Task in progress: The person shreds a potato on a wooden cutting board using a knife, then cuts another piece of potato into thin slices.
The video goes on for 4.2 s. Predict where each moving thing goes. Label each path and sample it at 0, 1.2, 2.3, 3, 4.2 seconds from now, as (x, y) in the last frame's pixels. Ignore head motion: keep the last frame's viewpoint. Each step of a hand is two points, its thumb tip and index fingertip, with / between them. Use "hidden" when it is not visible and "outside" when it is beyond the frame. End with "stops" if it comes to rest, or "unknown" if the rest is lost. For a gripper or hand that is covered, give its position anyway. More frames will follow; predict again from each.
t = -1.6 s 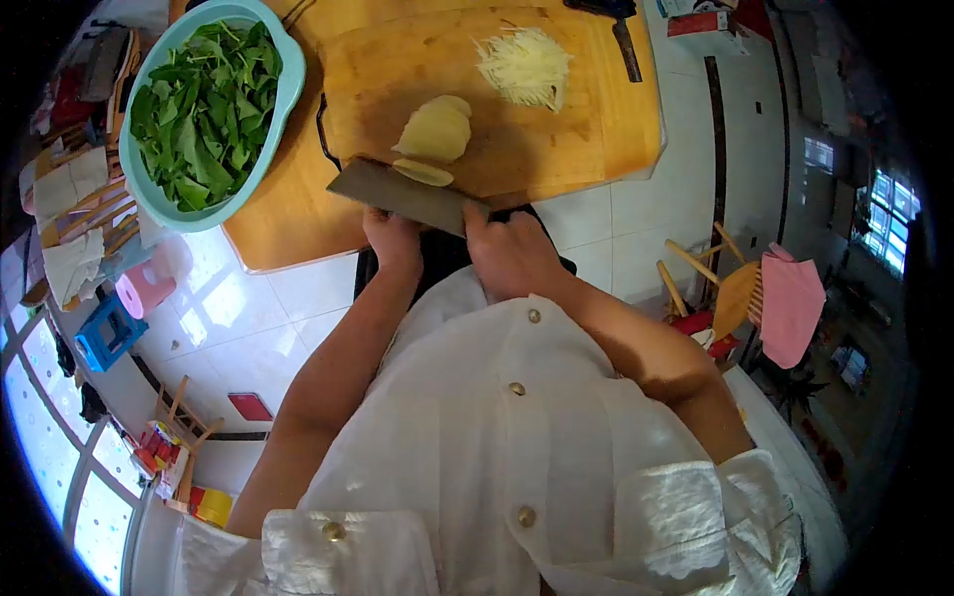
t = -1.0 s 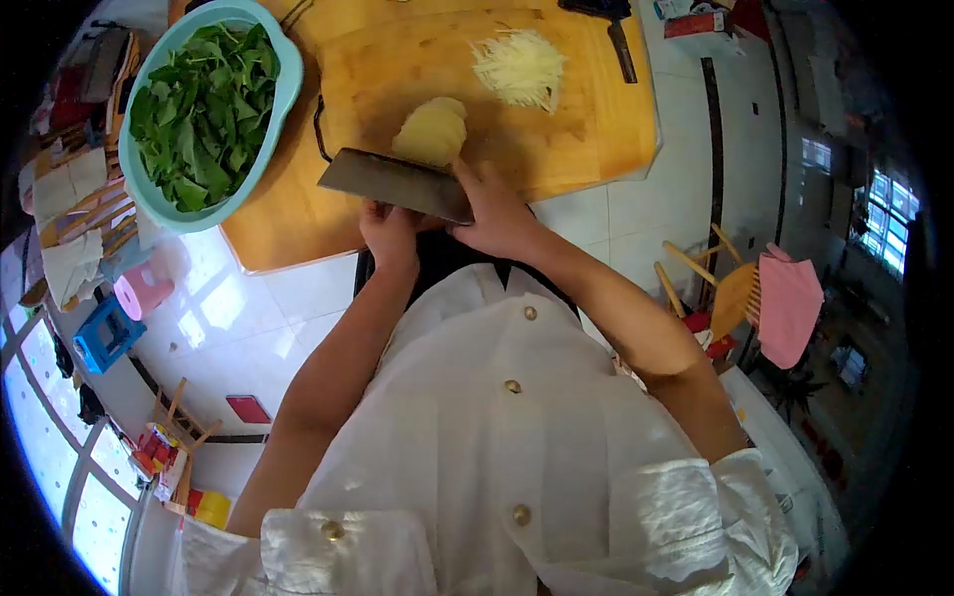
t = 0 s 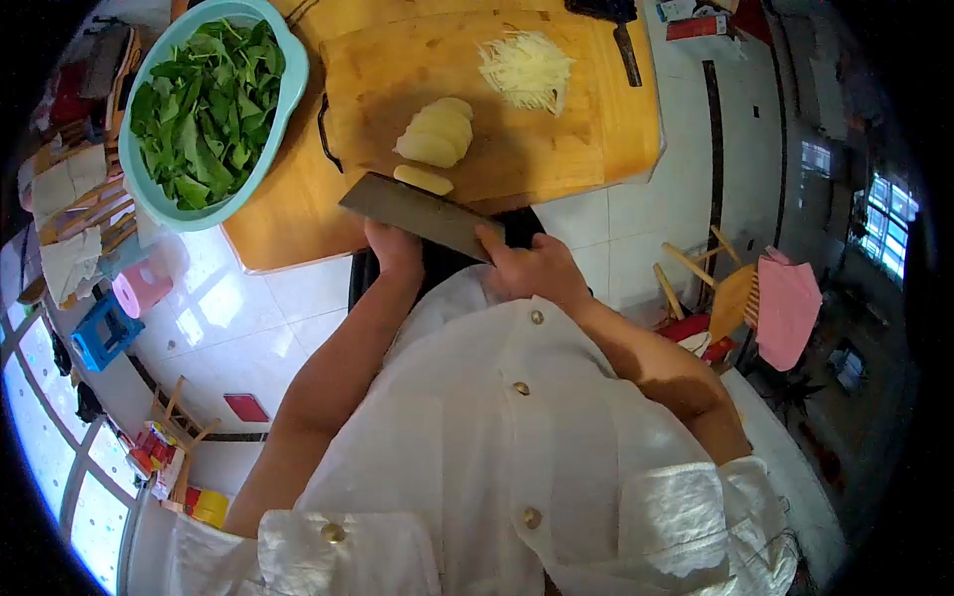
steel cleaver: (422, 215) (398, 187) (395, 181) (401, 190) (399, 188)
right hand: (501, 268)/(486, 229) (465, 225)/(459, 194) (462, 221)/(455, 190) (473, 230)/(457, 196) (478, 230)/(469, 200)

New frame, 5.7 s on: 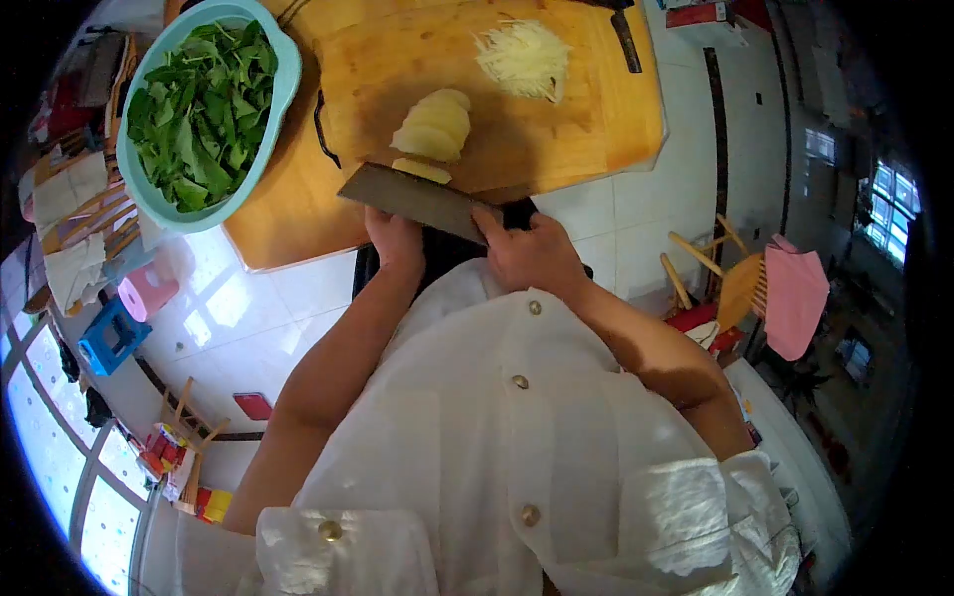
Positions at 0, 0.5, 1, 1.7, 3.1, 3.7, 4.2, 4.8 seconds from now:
steel cleaver: (419, 201) (431, 214) (403, 192) (398, 184) (419, 158) (425, 151) (418, 155) (432, 189)
left hand: (407, 191)/(402, 180) (399, 189)/(401, 181) (412, 190)/(401, 180) (414, 191)/(401, 178) (411, 188)/(406, 175) (409, 179)/(405, 170) stops
right hand: (498, 241)/(479, 210) (511, 262)/(497, 227) (477, 239)/(469, 209) (458, 224)/(458, 183) (482, 200)/(482, 196) (488, 189)/(502, 199) (485, 202)/(482, 183) (506, 247)/(503, 215)

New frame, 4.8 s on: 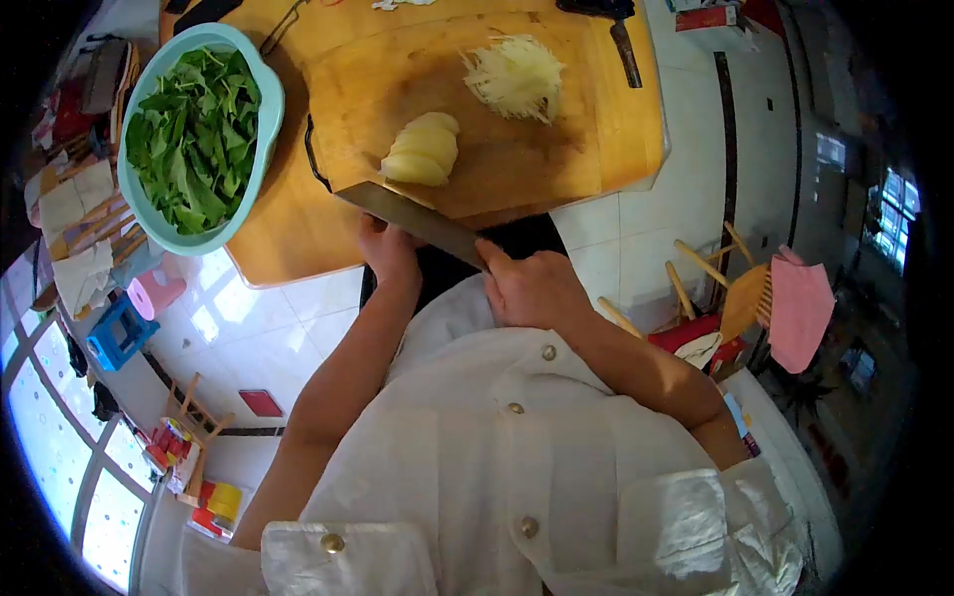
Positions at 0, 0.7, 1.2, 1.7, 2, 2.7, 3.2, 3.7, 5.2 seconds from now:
steel cleaver: (414, 222) (393, 200) (390, 197) (413, 224) (403, 217) (389, 195) (409, 224) (393, 212) (382, 185)
right hand: (487, 280)/(485, 247) (459, 253)/(460, 233) (461, 247)/(453, 218) (492, 292)/(494, 256) (478, 272)/(478, 244) (462, 245)/(459, 221) (490, 285)/(489, 259) (470, 267)/(472, 247) (437, 223)/(433, 209)

